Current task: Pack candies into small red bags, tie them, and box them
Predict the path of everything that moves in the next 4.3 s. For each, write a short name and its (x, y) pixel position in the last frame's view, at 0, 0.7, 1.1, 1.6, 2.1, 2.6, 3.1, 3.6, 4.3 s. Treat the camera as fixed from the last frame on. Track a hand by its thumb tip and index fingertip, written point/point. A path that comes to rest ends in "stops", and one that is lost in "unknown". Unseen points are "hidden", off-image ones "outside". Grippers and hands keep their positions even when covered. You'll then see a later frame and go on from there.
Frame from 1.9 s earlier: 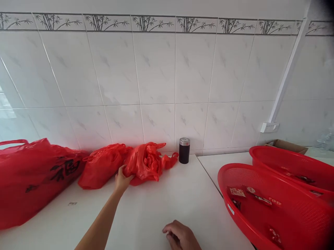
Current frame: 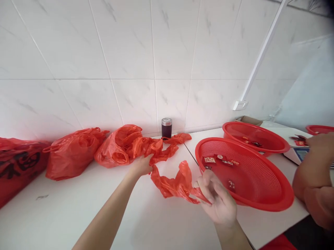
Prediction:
small red plastic bag: (176, 185) (178, 196) (164, 209) (162, 209) (163, 199) (151, 211) (166, 216) (166, 227) (161, 211)
right hand: (215, 182)/(208, 188) (207, 168)/(204, 159) (186, 175)/(184, 175) (189, 220)/(178, 199) unknown

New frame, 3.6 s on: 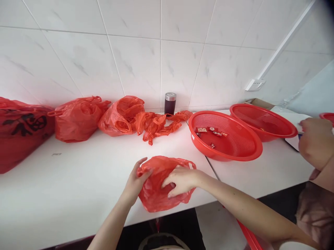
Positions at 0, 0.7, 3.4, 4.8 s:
small red plastic bag: (162, 183) (158, 172) (174, 173) (150, 161)
left hand: (151, 169)/(145, 158) (137, 174)/(138, 159) (144, 177)/(141, 166) (108, 132)/(111, 128)
right hand: (169, 194)/(163, 188) (183, 178)/(166, 155) (209, 136)/(208, 131) (207, 124)/(198, 122)

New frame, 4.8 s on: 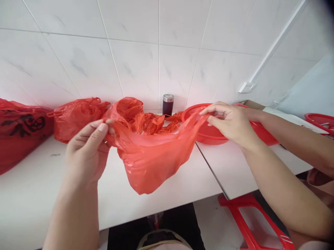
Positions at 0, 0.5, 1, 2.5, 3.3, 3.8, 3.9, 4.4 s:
small red plastic bag: (152, 157) (150, 142) (152, 148) hidden (142, 163) (149, 159) (149, 159) (149, 156)
left hand: (114, 130)/(116, 127) (113, 116)/(115, 123) (137, 122)/(143, 106) unknown
right hand: (203, 124)/(195, 121) (195, 109)/(186, 105) (174, 115)/(171, 110) (165, 130)/(164, 140) (156, 136)/(154, 141) (160, 142)/(159, 145) (161, 142)/(162, 145) (172, 136)/(169, 140)

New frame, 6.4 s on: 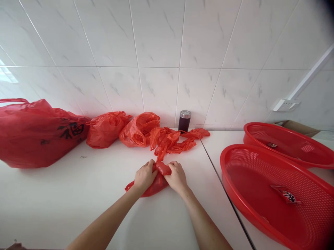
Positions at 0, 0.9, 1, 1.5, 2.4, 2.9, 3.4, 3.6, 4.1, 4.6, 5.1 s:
small red plastic bag: (154, 181) (158, 182) (158, 182) (163, 184) (164, 177) (167, 175) (159, 187) (128, 187) (10, 200) (34, 185) (34, 185)
small red plastic bag: hidden hidden hidden hidden hidden hidden hidden (182, 148) (182, 148) (180, 150) (192, 155)
left hand: (155, 170)/(155, 168) (161, 173)/(156, 173) (161, 174)/(156, 173) (159, 183)/(157, 172) (140, 184)/(137, 198) (155, 183)/(144, 160) (160, 177)/(163, 176) (126, 172)/(127, 173) (9, 179)/(1, 191) (98, 174)/(101, 165) (178, 158)/(181, 150)
right hand: (166, 173)/(165, 170) (174, 164)/(172, 166) (173, 164)/(171, 163) (170, 162)/(168, 165) (179, 156)/(180, 166) (182, 155)/(182, 164) (173, 159)/(172, 160) (174, 159)/(174, 158) (171, 164)/(171, 163) (178, 157)/(177, 155) (203, 145)/(199, 147)

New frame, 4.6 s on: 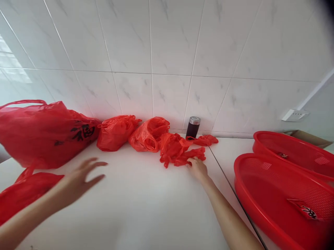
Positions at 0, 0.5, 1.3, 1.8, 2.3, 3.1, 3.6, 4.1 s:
small red plastic bag: (190, 156) (209, 163) (181, 184) (186, 191) (177, 193) (193, 196) (197, 196) (197, 193)
bunch of crumpled red bags: (174, 148) (181, 145) stops
red and black wrapped candies: (306, 210) (306, 210) (306, 210) (306, 210) (306, 210) (296, 198) (277, 182) (257, 163)
left hand: (114, 178)/(116, 168) (191, 165)/(193, 156) (161, 171)/(160, 169) (168, 181)/(169, 175) (179, 204)/(181, 201) (173, 206)/(174, 191) (180, 204)/(179, 192) (177, 202)/(176, 186)
right hand: (189, 164)/(188, 162) (223, 154)/(217, 155) (198, 209)/(190, 191) (196, 192)/(192, 185) unknown

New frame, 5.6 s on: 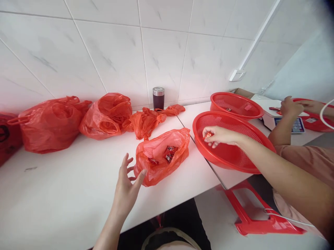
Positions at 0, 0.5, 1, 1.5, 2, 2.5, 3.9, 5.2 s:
small red plastic bag: (162, 157) (162, 157) (163, 156) (158, 161) (152, 150) (147, 152) (132, 159) (142, 163)
small orange wrapped candy: hidden hidden (201, 121) (151, 165) hidden hidden hidden hidden
left hand: (144, 170)/(127, 154) (140, 171)/(124, 156) (139, 169)/(136, 163) (133, 168)/(133, 169) (116, 125)/(115, 131) (102, 161)/(80, 172) (130, 114)/(133, 127) (127, 142)/(135, 136)

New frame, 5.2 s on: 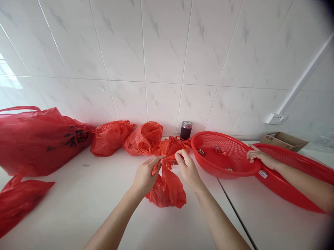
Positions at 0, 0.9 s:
small red plastic bag: (167, 186) (161, 181)
left hand: (159, 163)/(165, 159) (144, 180)/(147, 177)
right hand: (176, 154)/(175, 159) (178, 168)/(177, 170)

